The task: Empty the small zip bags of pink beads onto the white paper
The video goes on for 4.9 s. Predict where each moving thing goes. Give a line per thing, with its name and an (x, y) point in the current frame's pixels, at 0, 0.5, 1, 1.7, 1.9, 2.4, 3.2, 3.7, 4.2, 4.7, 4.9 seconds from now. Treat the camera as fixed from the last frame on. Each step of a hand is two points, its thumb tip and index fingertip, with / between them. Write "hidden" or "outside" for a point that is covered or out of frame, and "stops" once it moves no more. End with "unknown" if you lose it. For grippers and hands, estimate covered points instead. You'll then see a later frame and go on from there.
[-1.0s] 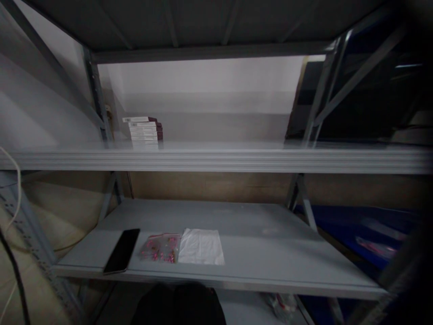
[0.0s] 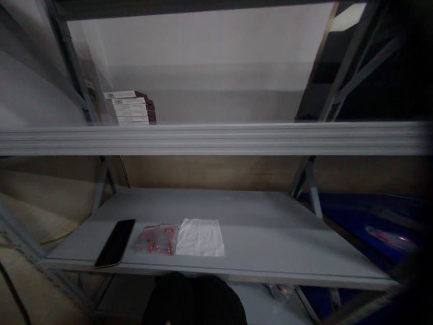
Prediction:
small clear zip bag: hidden (171, 240) (171, 237) (190, 226) (194, 227) (193, 234) (190, 231) (191, 228) hidden hidden hidden

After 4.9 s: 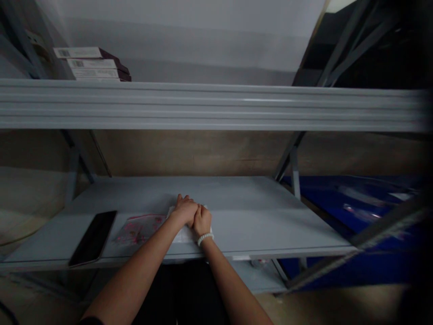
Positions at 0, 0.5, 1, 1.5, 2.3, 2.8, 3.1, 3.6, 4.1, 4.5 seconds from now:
small clear zip bag: hidden hidden (189, 214) (184, 213) (188, 211) (185, 211) (184, 218) (185, 221) stops
left hand: (193, 222)/(195, 212) (192, 221)/(195, 213) (184, 223)/(188, 210) (184, 221)/(190, 207) (184, 214)/(182, 215) (174, 214)/(173, 221) (181, 216)/(180, 221) (179, 214)/(180, 216) (179, 216)/(180, 209) (185, 218)/(185, 225)
right hand: (199, 204)/(192, 211) (200, 204)/(193, 211) (208, 204)/(200, 203) (213, 204)/(206, 203) (195, 215)/(194, 219) (194, 217)/(192, 210) (186, 215)/(186, 220) (189, 215)/(189, 217) (191, 214)/(193, 222) (189, 217)/(190, 225)

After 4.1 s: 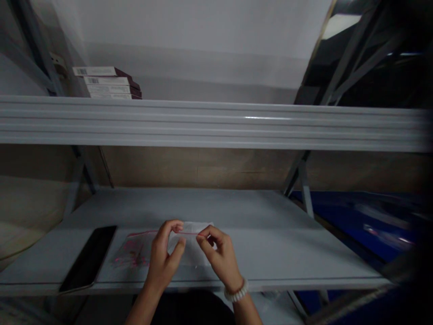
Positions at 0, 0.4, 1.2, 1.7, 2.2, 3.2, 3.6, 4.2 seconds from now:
small clear zip bag: (190, 246) (193, 246) (193, 241) (197, 213) (195, 217) (196, 221) stops
small clear zip bag: hidden hidden hidden (153, 248) (153, 248) (160, 249) (184, 240) (184, 247)
left hand: (184, 237)/(185, 229) (191, 240)/(191, 247) (186, 238)/(188, 244) (188, 263)/(197, 249) (188, 276)/(200, 276) (154, 235)/(158, 230) (171, 247)/(177, 248) (169, 247)/(170, 233)
right hand: (198, 235)/(199, 244) (195, 239)/(196, 248) (196, 244)/(193, 230) (211, 211)/(210, 209) (209, 214)/(207, 213) (190, 234)/(185, 230) (193, 239)/(189, 240) (195, 247)/(193, 246)

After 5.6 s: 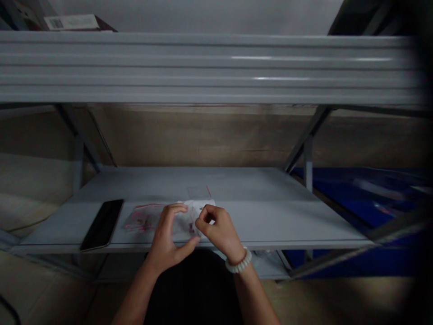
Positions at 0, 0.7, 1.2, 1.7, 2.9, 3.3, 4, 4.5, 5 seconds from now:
small clear zip bag: (190, 219) (188, 218) (198, 213) hidden (198, 209) (189, 207) (202, 198) (202, 202) (191, 197)
left hand: (194, 234)/(188, 214) (195, 223)/(192, 208) (199, 220)/(200, 210) (200, 218)/(202, 210) (194, 219)/(197, 208) (190, 216)/(195, 200) (204, 209)/(204, 206) (198, 207)/(199, 208) (198, 201)/(194, 187)
right hand: (200, 222)/(201, 224) (205, 209)/(205, 216) (213, 197)/(206, 199) (211, 197)/(205, 207) (211, 197)/(205, 207) (216, 197)/(208, 198) (214, 196)/(205, 202) (213, 196)/(204, 202) unknown

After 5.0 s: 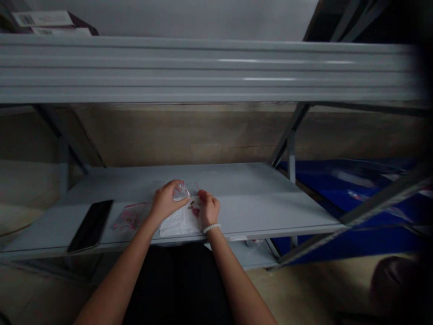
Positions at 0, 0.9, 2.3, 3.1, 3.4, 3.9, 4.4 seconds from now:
small clear zip bag: (181, 193) (186, 208) (183, 212) (181, 209) (195, 183) (190, 188) (189, 187)
left hand: (188, 197)/(183, 183) (178, 204)/(179, 208) (181, 213)/(184, 216) (173, 208)/(174, 208) (153, 207)/(148, 199) (142, 216)/(140, 213) (141, 217)/(141, 215)

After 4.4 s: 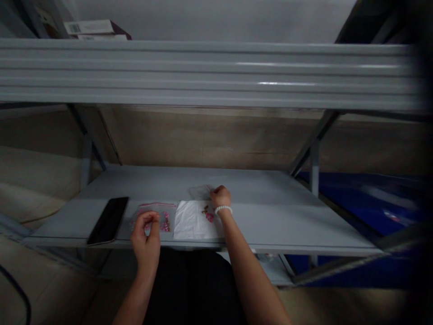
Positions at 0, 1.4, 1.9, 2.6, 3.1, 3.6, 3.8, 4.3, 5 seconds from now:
small clear zip bag: (163, 219) (193, 218) (194, 237) (197, 233) (188, 233) (183, 233) (181, 234) (193, 215) (203, 207)
left hand: (157, 218)/(157, 215) (169, 227)/(182, 222) (193, 230)/(194, 239) (187, 238)/(185, 245) (196, 239)/(192, 216) (197, 235)/(191, 217) (192, 235)/(190, 218) (200, 220)/(198, 206) (199, 215)/(200, 206)
right hand: (213, 192)/(214, 193) (202, 222)/(202, 228) (192, 239)/(197, 242) (207, 229)/(209, 234) (205, 233)/(205, 236) (190, 238)/(186, 230) (191, 236)/(184, 232) (225, 193)/(214, 195) (216, 195)/(207, 198)

